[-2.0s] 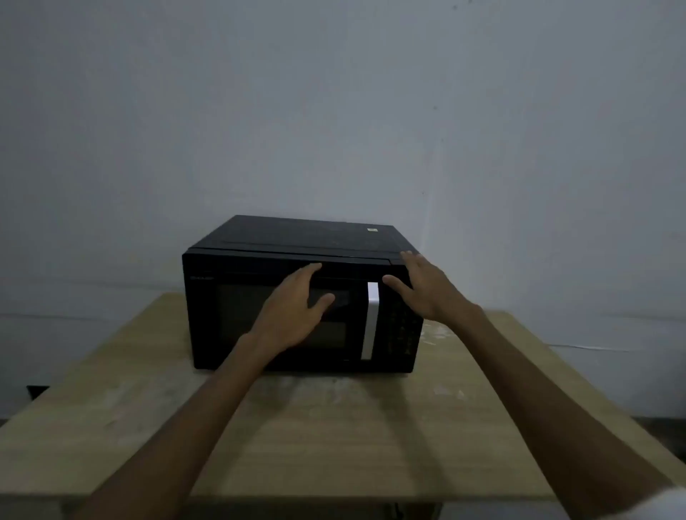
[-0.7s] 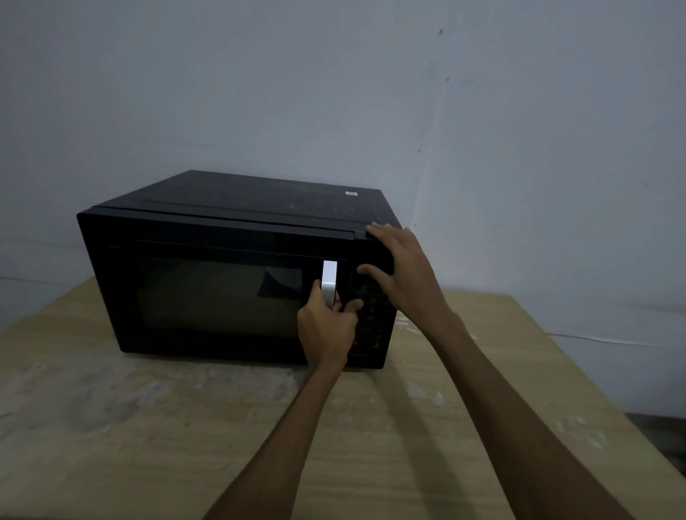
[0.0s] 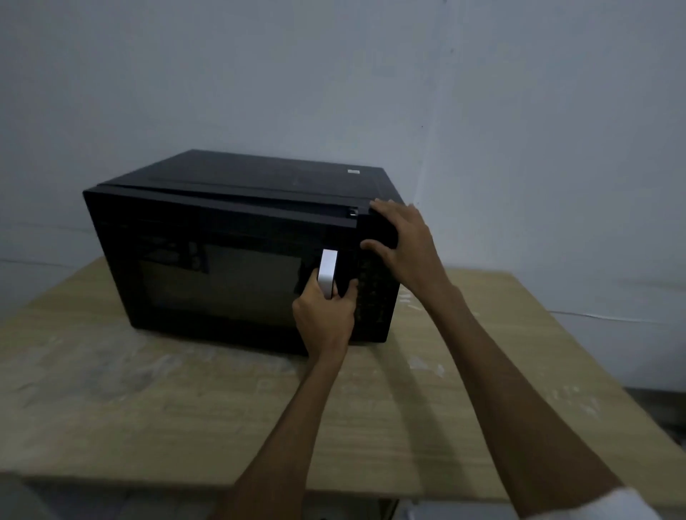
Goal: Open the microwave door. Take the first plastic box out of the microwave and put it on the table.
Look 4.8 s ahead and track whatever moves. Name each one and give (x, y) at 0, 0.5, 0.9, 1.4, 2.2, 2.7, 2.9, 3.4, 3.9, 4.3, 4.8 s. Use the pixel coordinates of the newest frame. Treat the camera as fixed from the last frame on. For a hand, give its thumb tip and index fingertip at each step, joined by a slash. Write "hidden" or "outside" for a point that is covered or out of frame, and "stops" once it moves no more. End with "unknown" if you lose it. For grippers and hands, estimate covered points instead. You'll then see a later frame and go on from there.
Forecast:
black microwave door: (225, 277) (211, 296) (188, 317) (126, 368) (27, 333) stops
clear plastic box with yellow food piece: hidden hidden hidden (238, 286) (238, 286) (236, 274) (235, 277) (302, 333) (475, 359) (481, 328) (457, 293)
left hand: (356, 282)/(340, 284) (326, 291)/(281, 271) (307, 269)/(305, 244) (171, 220)/(194, 300) (206, 302)/(183, 290) (223, 285)/(208, 270) (219, 285)/(203, 271) (271, 339)/(250, 322) (436, 366)/(419, 348) (451, 330)/(438, 323) (437, 292)/(427, 295)
right hand: (364, 244)/(376, 205) (363, 236)/(378, 204) (357, 241)/(377, 207) (314, 268)/(327, 228) (264, 293)/(285, 267) (261, 276)/(283, 264) (266, 279)/(285, 266) (348, 324)/(360, 309) (514, 360)/(522, 350) (512, 328)/(517, 327) (478, 293)/(485, 299)

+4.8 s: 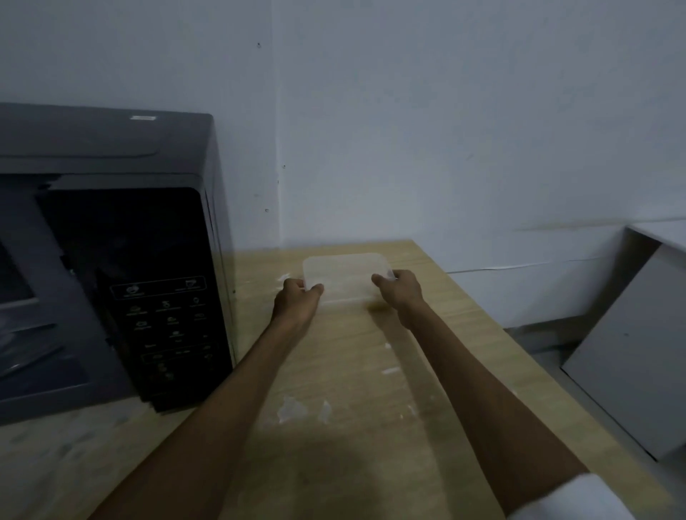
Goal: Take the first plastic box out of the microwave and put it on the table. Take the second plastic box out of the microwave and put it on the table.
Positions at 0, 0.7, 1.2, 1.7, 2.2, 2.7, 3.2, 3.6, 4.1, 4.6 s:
clear plastic box with round food piece: (5, 288) (5, 288) (5, 288) (5, 288) outside outside outside outside outside (350, 425)
left hand: (320, 283)/(310, 289) (324, 338)/(300, 320) outside/(69, 460) outside outside outside outside outside outside/(15, 467) (289, 427)/(269, 401)
right hand: (373, 275)/(384, 278) (385, 315)/(401, 303) (145, 484)/(193, 416) outside outside/(36, 296) outside/(34, 296) outside outside/(26, 369) (225, 500)/(226, 434) (414, 397)/(417, 380)

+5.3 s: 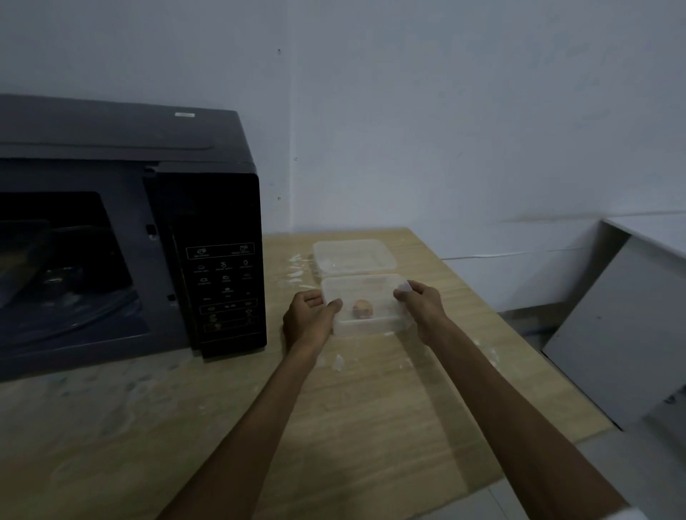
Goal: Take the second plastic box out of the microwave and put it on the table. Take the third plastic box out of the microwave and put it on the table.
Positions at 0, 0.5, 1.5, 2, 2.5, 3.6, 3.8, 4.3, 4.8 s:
clear plastic box with orange food piece: (19, 262) (19, 262) (19, 262) outside (6, 265) (132, 373) (215, 370) (377, 364) (393, 350)
left hand: (344, 298)/(324, 295) (342, 309)/(317, 301) outside outside outside outside (85, 436)/(104, 392) (346, 385)/(341, 365) (380, 358)/(353, 340)
right hand: (396, 295)/(400, 285) (418, 287)/(419, 297) outside/(17, 345) outside outside (146, 365)/(168, 366) (249, 387)/(257, 370) (437, 380)/(442, 368) (443, 352)/(449, 348)

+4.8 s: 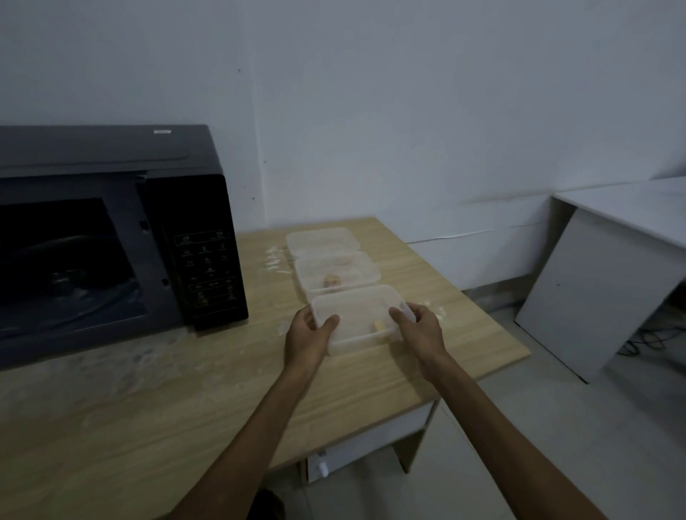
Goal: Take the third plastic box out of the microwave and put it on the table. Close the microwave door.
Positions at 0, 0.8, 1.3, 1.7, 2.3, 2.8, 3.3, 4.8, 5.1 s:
clear plastic box with orange food piece: (360, 317) (296, 337) stops
left hand: (340, 315)/(320, 307) (217, 296)/(209, 280) outside outside outside outside (58, 222)/outside (41, 208)/(14, 167) (44, 205)/(17, 167)
right hand: (393, 308)/(401, 307) (315, 244)/(325, 226) (132, 207)/(160, 162) (145, 225)/(163, 173) (103, 209)/(147, 171) (134, 167)/(142, 175) (110, 164)/(151, 197) (73, 200)/(122, 162) (74, 198)/(122, 162)

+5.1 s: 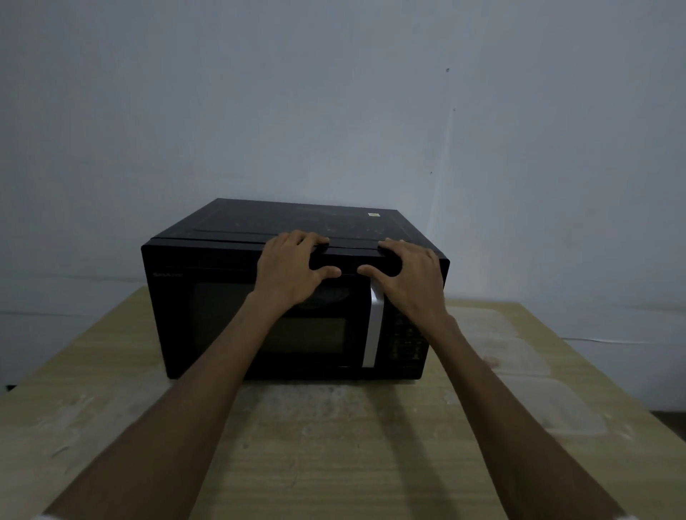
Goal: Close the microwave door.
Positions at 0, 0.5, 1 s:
left hand: (341, 267)/(323, 239) (339, 266)/(324, 235) (319, 287)/(311, 241)

